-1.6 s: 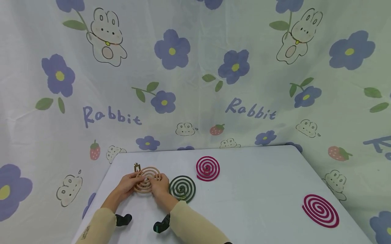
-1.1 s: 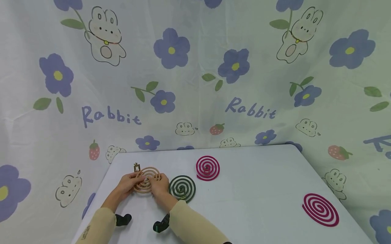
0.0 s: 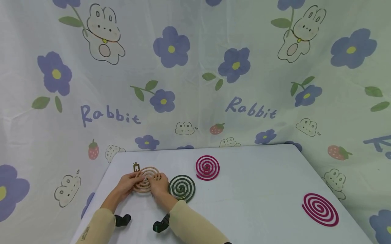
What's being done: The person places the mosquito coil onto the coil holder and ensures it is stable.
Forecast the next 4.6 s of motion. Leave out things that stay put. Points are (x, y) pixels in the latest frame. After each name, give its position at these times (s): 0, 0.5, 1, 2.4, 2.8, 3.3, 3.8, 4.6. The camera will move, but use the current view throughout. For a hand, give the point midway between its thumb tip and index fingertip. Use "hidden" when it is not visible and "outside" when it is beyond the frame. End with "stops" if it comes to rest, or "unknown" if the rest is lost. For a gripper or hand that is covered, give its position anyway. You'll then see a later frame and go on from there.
left hand: (138, 176) (139, 177) (138, 177) (137, 177) (136, 178) (131, 179) (129, 185) (137, 189)
right hand: (146, 178) (146, 179) (146, 179) (147, 188) (148, 191) (144, 204) (147, 218) (187, 206)

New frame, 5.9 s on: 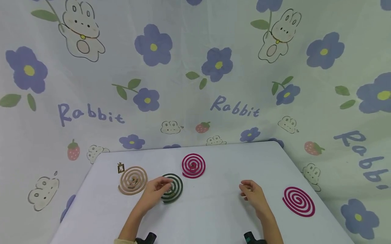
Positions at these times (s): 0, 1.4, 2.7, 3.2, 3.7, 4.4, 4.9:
magenta mosquito coil: (299, 201) (298, 200) (298, 199) (286, 194) (272, 191) (257, 189) (250, 189)
left hand: (167, 185) (188, 188) (201, 194) (205, 194) (208, 195) (215, 197) (218, 198)
right hand: (238, 186) (290, 195) (285, 203) (274, 201) (261, 198) (246, 196) (239, 198)

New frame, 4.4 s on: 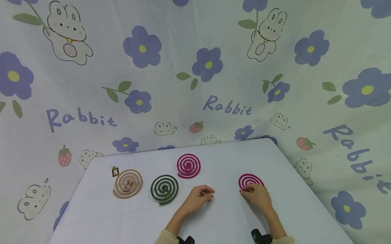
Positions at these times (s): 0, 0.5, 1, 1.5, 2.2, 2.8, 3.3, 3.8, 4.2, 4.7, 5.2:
magenta mosquito coil: (251, 186) (245, 186) (242, 186) (241, 187) (242, 187) (242, 187) (242, 187) (242, 187) (242, 187) (239, 186) (234, 188)
left hand: (210, 196) (214, 196) (218, 195) (221, 189) (225, 185) (226, 185) (227, 185) (229, 186) (228, 186) (225, 183) (222, 185)
right hand: (241, 194) (234, 196) (231, 195) (243, 188) (249, 190) (249, 193) (247, 193) (247, 193) (246, 193) (243, 192) (238, 193)

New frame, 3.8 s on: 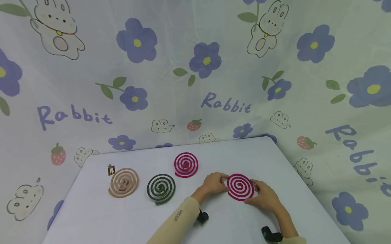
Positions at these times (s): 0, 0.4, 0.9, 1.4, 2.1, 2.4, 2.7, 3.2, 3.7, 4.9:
magenta mosquito coil: (240, 187) (240, 187) (237, 186) (232, 188) (226, 190) (222, 191) (217, 192) (211, 193) (202, 195) (177, 196)
left hand: (227, 186) (226, 185) (223, 183) (220, 185) (214, 187) (210, 187) (205, 189) (199, 189) (189, 192) (163, 195)
right hand: (245, 193) (244, 193) (242, 192) (236, 193) (232, 189) (228, 189) (223, 191) (216, 193) (205, 197) (178, 197)

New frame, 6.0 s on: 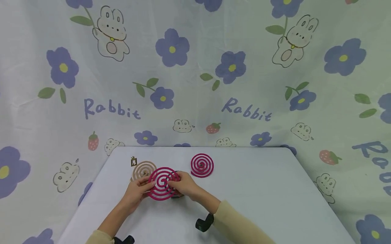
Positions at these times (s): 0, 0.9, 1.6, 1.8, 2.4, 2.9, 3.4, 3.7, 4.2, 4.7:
magenta mosquito coil: (163, 184) (144, 167) (133, 152) (128, 147) (123, 143) (124, 148) (127, 153) (129, 155) (130, 157) (132, 156)
left hand: (149, 181) (129, 165) (117, 149) (115, 145) (109, 141) (112, 145) (114, 152) (115, 154) (117, 155) (120, 154)
right hand: (163, 182) (146, 165) (135, 146) (131, 142) (124, 140) (125, 146) (128, 152) (129, 155) (130, 156) (133, 154)

